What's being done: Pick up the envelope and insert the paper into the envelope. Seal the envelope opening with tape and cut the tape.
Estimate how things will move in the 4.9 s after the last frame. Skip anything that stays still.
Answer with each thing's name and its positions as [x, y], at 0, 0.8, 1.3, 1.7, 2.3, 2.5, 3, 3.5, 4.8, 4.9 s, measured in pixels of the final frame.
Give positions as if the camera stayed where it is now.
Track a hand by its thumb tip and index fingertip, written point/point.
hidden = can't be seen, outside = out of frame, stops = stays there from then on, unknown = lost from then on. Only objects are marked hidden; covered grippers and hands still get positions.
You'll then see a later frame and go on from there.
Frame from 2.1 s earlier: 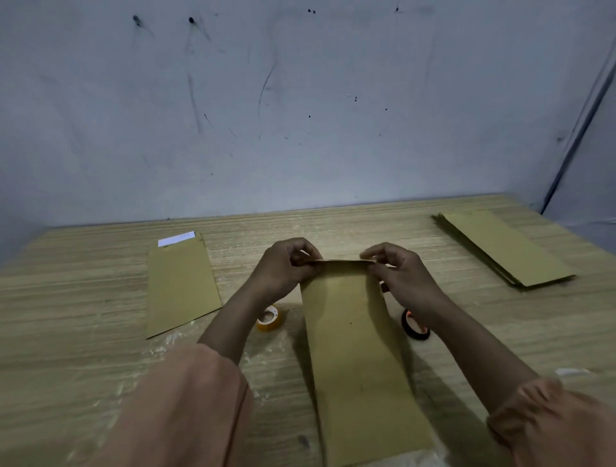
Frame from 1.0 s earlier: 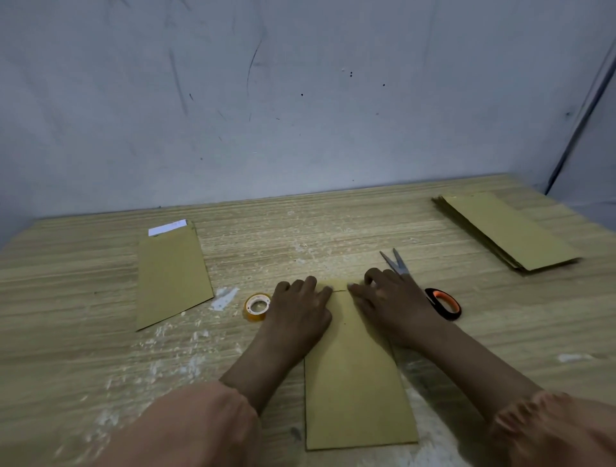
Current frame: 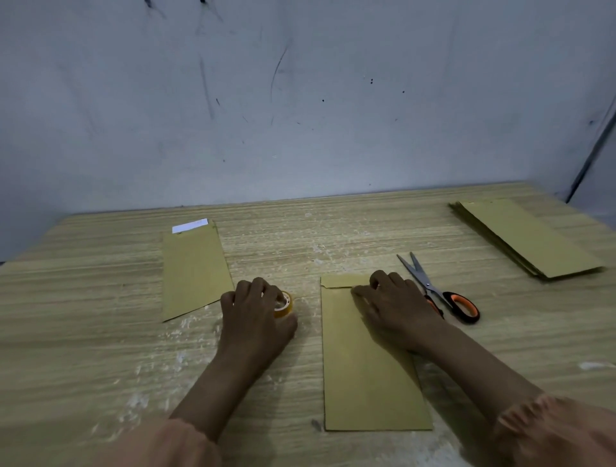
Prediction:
yellow tape roll: [281, 303] [311, 257] [337, 265] [350, 261] [325, 260] [318, 250] [315, 253] hidden hidden hidden
left hand: [293, 318]/[278, 307] [315, 265]/[311, 264] [344, 263]/[332, 273] [362, 262]/[345, 273] [348, 247]/[340, 226] [340, 237]/[335, 245] [333, 246]/[330, 257] [329, 271]/[331, 279] [323, 277]/[320, 278] [323, 277]/[321, 277]
right hand: [363, 295]/[349, 280] [337, 252]/[332, 234] [354, 247]/[357, 253] [373, 247]/[375, 258] [386, 242]/[387, 252] [387, 243]/[386, 254] [390, 257]/[397, 271] [381, 268]/[382, 284] [374, 276]/[381, 281] [374, 277]/[381, 282]

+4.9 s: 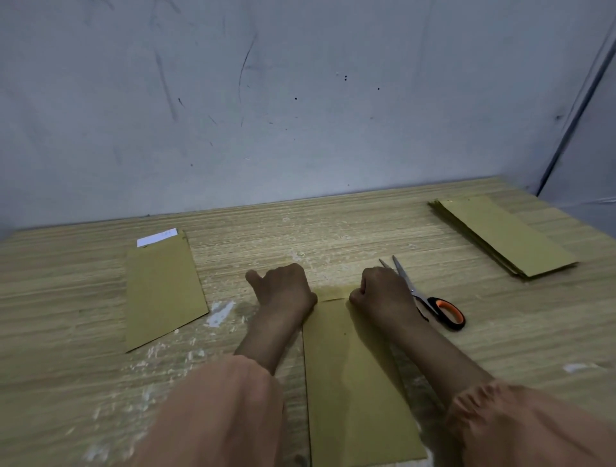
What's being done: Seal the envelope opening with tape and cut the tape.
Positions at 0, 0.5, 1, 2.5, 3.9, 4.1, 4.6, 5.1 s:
brown envelope: [354, 367] [353, 365] [354, 366] [352, 362] [370, 360] [366, 358] [368, 355] [372, 353]
left hand: [304, 288]/[302, 289] [300, 291]/[300, 288] [299, 294]/[298, 289] [314, 285]/[303, 292] [282, 297]/[275, 294] [282, 300]/[276, 298] [282, 303]/[268, 303] [289, 297]/[274, 309]
right hand: [357, 285]/[364, 290] [361, 288]/[378, 284] [366, 288]/[400, 262] [316, 298]/[326, 292] [304, 302]/[321, 292] [301, 300]/[320, 296] [295, 305]/[317, 290] [347, 283]/[347, 282]

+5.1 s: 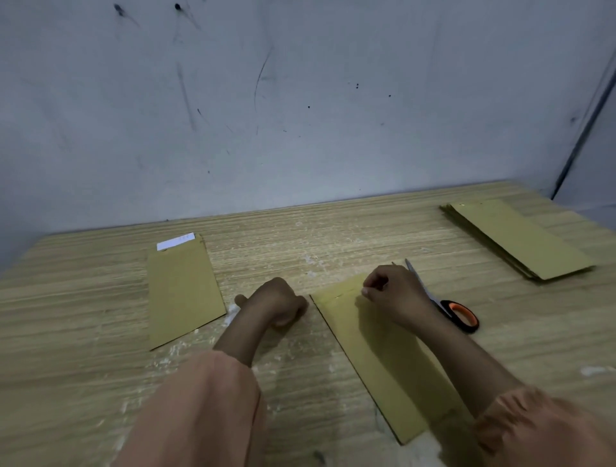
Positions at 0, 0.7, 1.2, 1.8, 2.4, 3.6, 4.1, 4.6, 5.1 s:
black and orange scissors: [435, 301] [422, 294] [369, 327] [349, 336] [337, 332] [337, 333] [328, 340] [324, 350] [326, 352]
left hand: [303, 299]/[290, 310] [304, 296]/[295, 308] [296, 295]/[291, 307] [300, 290]/[291, 299] [294, 288]/[287, 298] [273, 287]/[268, 297] [272, 314]/[275, 321] [268, 311]/[267, 326] [264, 303]/[260, 317]
right hand: [361, 286]/[361, 285] [419, 295]/[432, 292] [356, 336]/[362, 347] [344, 310]/[335, 353] [331, 301]/[323, 346] [322, 303]/[318, 342] [319, 310]/[318, 344] [314, 313]/[316, 348] [311, 314]/[316, 347]

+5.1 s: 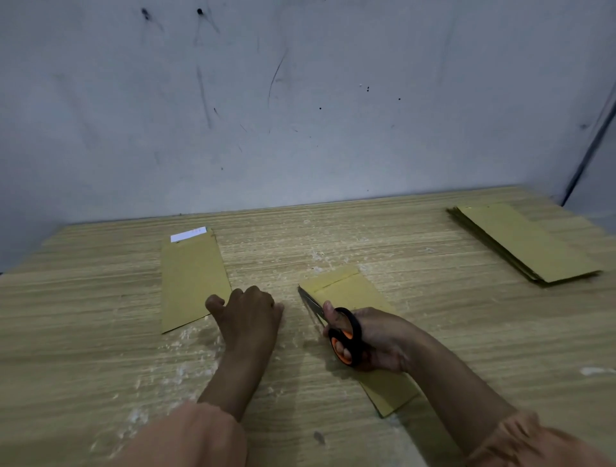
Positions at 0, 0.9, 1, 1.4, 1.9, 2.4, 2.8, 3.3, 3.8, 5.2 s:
brown envelope: [372, 331] [372, 331] [372, 331] [372, 331] [372, 331] [383, 332] [385, 326] [394, 334] [390, 317] [510, 249]
black and orange scissors: [329, 321] [336, 316] [340, 317] [404, 292] [450, 298] [434, 306] stops
left hand: [271, 293]/[267, 307] [299, 282]/[309, 283] [302, 284]/[308, 288] [310, 287]/[301, 278] [303, 275]/[310, 271] [316, 284]/[312, 280] [322, 263]/[324, 276] [340, 259]/[346, 274] [333, 247]/[343, 250] [483, 224]/[488, 230]
right hand: [317, 302]/[320, 336] [337, 286]/[329, 337] [343, 287]/[333, 339] [383, 310]/[413, 308] [390, 272]/[392, 273] [364, 263]/[363, 273] [382, 254]/[380, 256] [398, 249]/[400, 258] [404, 275]/[403, 259] [537, 228]/[544, 223]

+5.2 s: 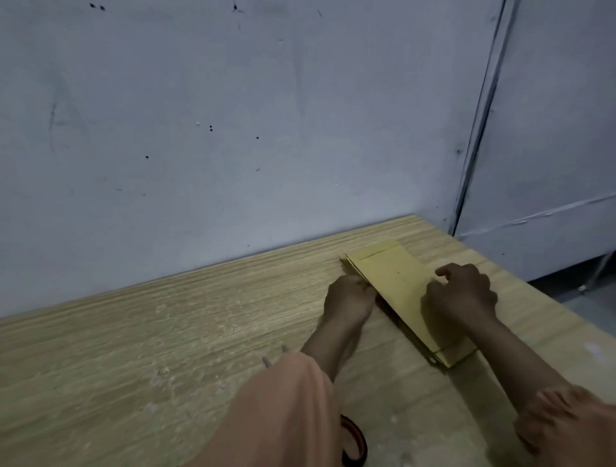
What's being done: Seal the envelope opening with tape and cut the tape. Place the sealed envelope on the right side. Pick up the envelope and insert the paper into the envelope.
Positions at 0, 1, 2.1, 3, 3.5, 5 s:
brown envelope: [412, 297] [421, 280] stops
left hand: [371, 288]/[378, 293] outside outside outside outside outside
right hand: [429, 280]/[436, 270] [33, 447]/[55, 440] outside outside outside outside

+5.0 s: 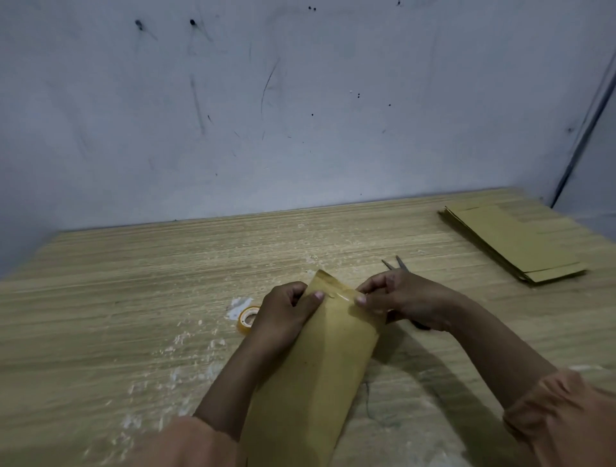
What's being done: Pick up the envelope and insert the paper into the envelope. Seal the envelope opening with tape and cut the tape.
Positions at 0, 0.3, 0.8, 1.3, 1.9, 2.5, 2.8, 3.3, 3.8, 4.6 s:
brown envelope: [316, 376] [328, 377] [345, 375] [371, 369] [356, 375] [357, 380] [355, 376] stops
yellow tape roll: [250, 320] [250, 320] [250, 320] [250, 320] [261, 314] [258, 316] [270, 310] [300, 289] [321, 283] [308, 284]
left hand: [321, 287]/[318, 307] [331, 288]/[323, 260] [334, 294]/[333, 287] [339, 313]/[336, 325] [276, 303]/[270, 293] [268, 331]/[257, 333] [276, 297]/[276, 298] [308, 295]/[306, 289] [327, 291]/[326, 284] [334, 273]/[325, 268]
right hand: [352, 302]/[349, 302] [358, 294]/[354, 295] [354, 298]/[348, 294] [358, 297]/[353, 292] [343, 305]/[337, 301] [338, 309]/[332, 300] [337, 310]/[329, 296] [339, 286]/[332, 270] [343, 273]/[337, 263] [362, 263]/[367, 277]

